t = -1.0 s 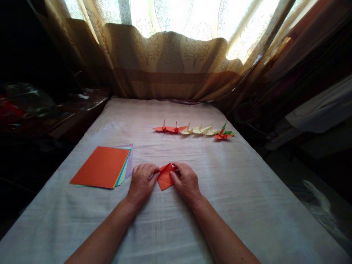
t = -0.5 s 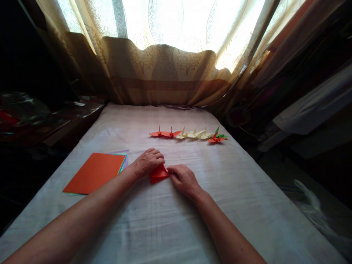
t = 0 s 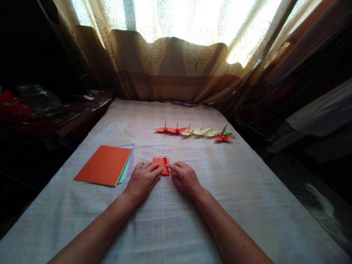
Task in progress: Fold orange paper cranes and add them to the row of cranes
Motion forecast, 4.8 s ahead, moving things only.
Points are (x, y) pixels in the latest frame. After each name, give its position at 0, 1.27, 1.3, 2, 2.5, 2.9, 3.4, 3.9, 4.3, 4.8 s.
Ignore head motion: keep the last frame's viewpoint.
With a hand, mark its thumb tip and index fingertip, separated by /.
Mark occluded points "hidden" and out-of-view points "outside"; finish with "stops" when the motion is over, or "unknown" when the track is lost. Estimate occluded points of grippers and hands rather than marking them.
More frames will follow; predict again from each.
left hand: (159, 176)/(162, 171) (158, 169)/(160, 163) (158, 169)/(160, 163) (155, 165)/(158, 163) (155, 154)/(158, 162) (160, 159)/(163, 160) stops
right hand: (174, 172)/(166, 166) (171, 164)/(169, 166) (171, 163)/(169, 165) (173, 163)/(170, 163) (174, 159)/(171, 160) (173, 158)/(170, 160) (177, 154)/(174, 159) (173, 158)/(169, 161) (171, 158)/(166, 160) (172, 161)/(171, 162)

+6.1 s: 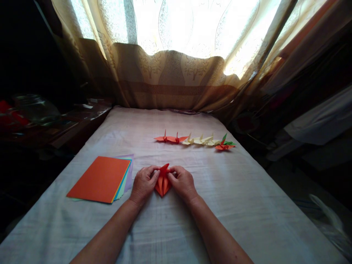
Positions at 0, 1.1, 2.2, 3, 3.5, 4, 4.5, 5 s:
left hand: (157, 171)/(160, 171) (165, 193)/(168, 184) (167, 194)/(168, 184) (164, 167)/(167, 164) (168, 163)/(169, 164) (167, 165)/(167, 164) (166, 163)/(167, 162) (167, 167)/(168, 165)
right hand: (169, 174)/(167, 173) (173, 168)/(167, 163) (166, 174)/(164, 173) (165, 171)/(161, 168) (168, 172)/(165, 172) (168, 166)/(165, 171) (170, 166)/(167, 169) (169, 165)/(167, 169)

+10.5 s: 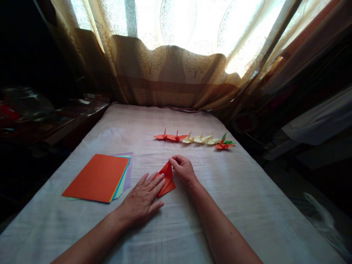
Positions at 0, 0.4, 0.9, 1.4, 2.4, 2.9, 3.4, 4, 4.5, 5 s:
left hand: (163, 202)/(166, 182) (167, 214)/(168, 183) (171, 210)/(169, 183) (170, 214)/(171, 184) (171, 213)/(171, 184) (173, 211)/(170, 181) (174, 209)/(171, 180) (174, 207)/(171, 180) (171, 207)/(174, 183) (158, 223)/(165, 197)
right hand: (170, 159)/(170, 163) (170, 159)/(170, 162) (170, 160)/(169, 163) (170, 161)/(170, 162) (172, 172)/(168, 163) (171, 174)/(168, 164) (169, 181)/(164, 169) (168, 182)/(164, 168) (169, 179)/(165, 167) (170, 177)/(164, 167)

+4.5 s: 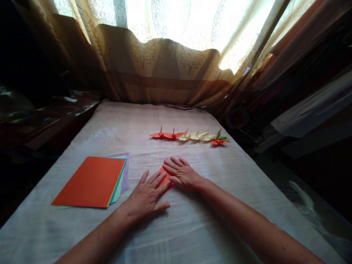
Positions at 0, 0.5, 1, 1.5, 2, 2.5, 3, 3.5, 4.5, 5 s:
partly folded orange paper: (166, 177) (163, 180) (164, 178) (165, 178) (165, 171) (166, 174) (159, 179) (158, 178) (158, 178) (159, 181)
left hand: (171, 206)/(173, 182) (159, 224)/(164, 197) (163, 201)/(163, 201) (164, 196)/(165, 178) (159, 181)/(158, 182) (158, 175)/(156, 175) (150, 184)/(145, 197) (152, 191)/(158, 182) (151, 181)/(153, 182) (148, 181)/(151, 179)
right hand: (168, 179)/(163, 167) (168, 176)/(162, 167) (174, 168)/(166, 162) (174, 189)/(170, 181) (177, 187)/(173, 173) (175, 171)/(182, 153) (162, 169)/(155, 151) (165, 188)/(160, 183) (167, 182)/(162, 181) (167, 176)/(166, 177)

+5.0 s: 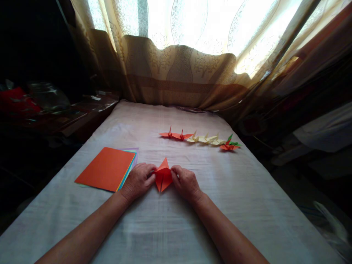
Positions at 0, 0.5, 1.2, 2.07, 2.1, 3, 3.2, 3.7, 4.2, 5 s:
left hand: (154, 174)/(156, 173) (154, 174)/(158, 171) (158, 168)/(161, 167) (157, 163)/(160, 167) (157, 163)/(160, 167) (158, 169)/(158, 170) stops
right hand: (172, 172)/(170, 173) (171, 171)/(168, 171) (171, 168)/(168, 171) (167, 163)/(165, 164) (166, 163)/(165, 164) (166, 165)/(167, 158) (167, 163)/(168, 163) (163, 164)/(166, 164) (165, 162)/(164, 169) (165, 161)/(164, 166)

